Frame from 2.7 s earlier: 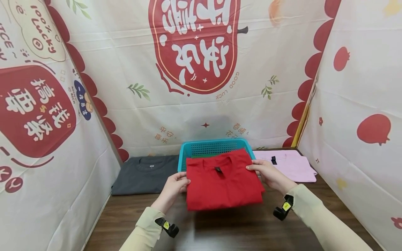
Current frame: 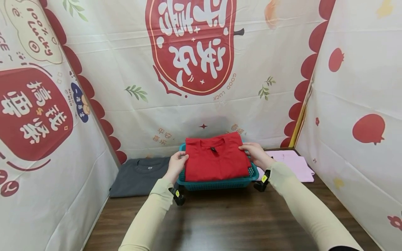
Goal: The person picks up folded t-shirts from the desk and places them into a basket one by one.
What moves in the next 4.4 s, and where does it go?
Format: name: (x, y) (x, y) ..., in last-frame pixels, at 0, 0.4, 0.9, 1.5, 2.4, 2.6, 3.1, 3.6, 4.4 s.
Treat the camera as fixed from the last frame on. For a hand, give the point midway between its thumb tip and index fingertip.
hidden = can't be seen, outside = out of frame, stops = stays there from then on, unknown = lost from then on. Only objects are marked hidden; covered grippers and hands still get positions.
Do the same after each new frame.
red folded t-shirt: (217, 159) (216, 160) (215, 160) (215, 161) (215, 164) (215, 165) (215, 165) (215, 167) (215, 170)
left hand: (194, 154) (194, 153) (195, 156) (196, 157) (199, 160) (200, 161) (200, 162) (201, 163) (202, 166)
right hand: (244, 145) (244, 146) (244, 146) (242, 150) (238, 153) (238, 154) (239, 156) (238, 158) (240, 161)

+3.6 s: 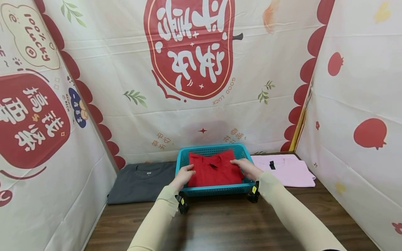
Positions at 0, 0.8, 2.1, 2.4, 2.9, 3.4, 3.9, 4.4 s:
left hand: (201, 168) (201, 171) (175, 162) (154, 167) (134, 181) (133, 189) (136, 198) (137, 201)
right hand: (238, 163) (240, 165) (216, 158) (195, 175) (182, 205) (182, 203) stops

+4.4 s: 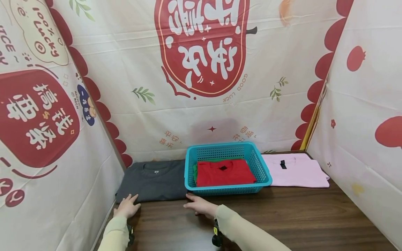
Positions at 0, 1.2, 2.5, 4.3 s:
dark gray folded t-shirt: (154, 181) (154, 190) (155, 206) (152, 225)
left hand: (145, 200) (143, 210) (140, 229) unknown
right hand: (191, 201) (194, 213) (198, 232) outside

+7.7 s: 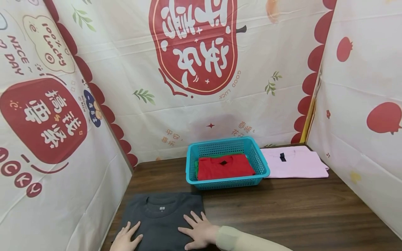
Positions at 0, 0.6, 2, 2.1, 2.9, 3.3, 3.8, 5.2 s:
dark gray folded t-shirt: (162, 223) (168, 224) (191, 223) (194, 223) (208, 222) (216, 222) (225, 221) (231, 220)
left hand: (149, 229) (153, 230) (170, 234) (172, 234) (186, 232) (192, 232) (201, 231) (194, 212)

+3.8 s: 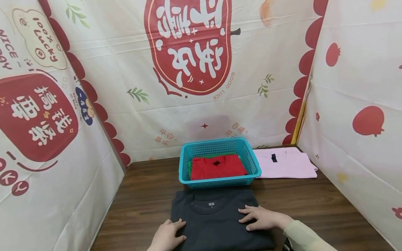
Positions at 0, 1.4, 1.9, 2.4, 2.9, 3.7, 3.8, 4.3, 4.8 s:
left hand: (193, 231) (186, 211) (182, 211) (186, 213) (190, 214) (193, 212) stops
right hand: (250, 224) (263, 199) (273, 203) (270, 203) (263, 202) (260, 202) (261, 204) stops

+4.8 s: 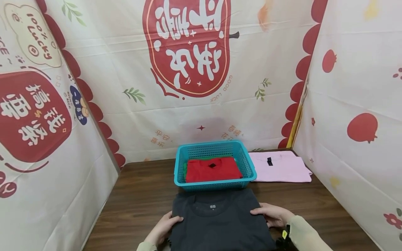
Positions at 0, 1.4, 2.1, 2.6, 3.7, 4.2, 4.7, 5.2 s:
dark gray folded t-shirt: (218, 222) (218, 222) (219, 222) (219, 222) (219, 222) (219, 220) (219, 215) (219, 210)
left hand: (190, 215) (188, 216) (188, 213) (187, 211) (185, 209) (183, 205) (182, 201) (181, 194)
right hand: (256, 209) (256, 209) (256, 207) (257, 208) (261, 209) (262, 206) (262, 201) (261, 194)

